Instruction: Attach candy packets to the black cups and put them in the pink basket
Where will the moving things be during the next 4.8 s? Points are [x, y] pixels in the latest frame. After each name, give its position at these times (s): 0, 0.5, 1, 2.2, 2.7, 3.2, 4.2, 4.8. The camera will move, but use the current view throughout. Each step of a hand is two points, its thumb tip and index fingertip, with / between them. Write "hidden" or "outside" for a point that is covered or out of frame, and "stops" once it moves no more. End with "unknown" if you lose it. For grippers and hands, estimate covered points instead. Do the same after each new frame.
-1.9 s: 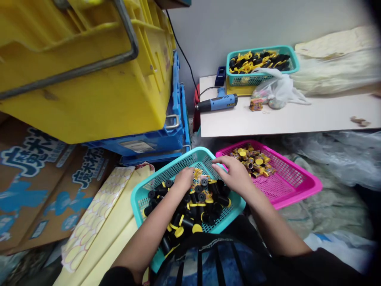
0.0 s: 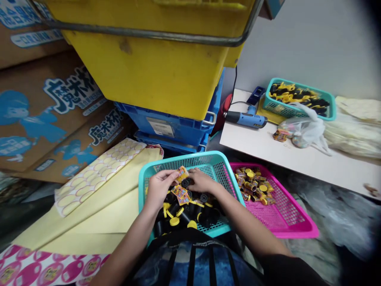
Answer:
colorful candy packet: [182, 174] [182, 178] [186, 183] [198, 181] hidden hidden hidden hidden
black cup with yellow lid: [187, 183] [198, 171] [195, 180] [203, 181] hidden hidden hidden hidden
colorful candy packet: hidden hidden hidden hidden hidden [187, 189] [194, 175] [194, 179]
left hand: [179, 172]/[178, 173] [177, 178]/[179, 175] [181, 180]/[184, 176] [209, 184]/[208, 177] [196, 191]/[197, 184] [184, 194]/[186, 194] [179, 187]/[185, 179] [187, 182]/[181, 164]
right hand: [189, 189]/[186, 182] [200, 177]/[197, 165] [194, 187]/[195, 177] [213, 176]/[203, 169] [224, 179]/[219, 173] [211, 175]/[210, 174] [201, 170]/[202, 176] [197, 167]/[200, 173]

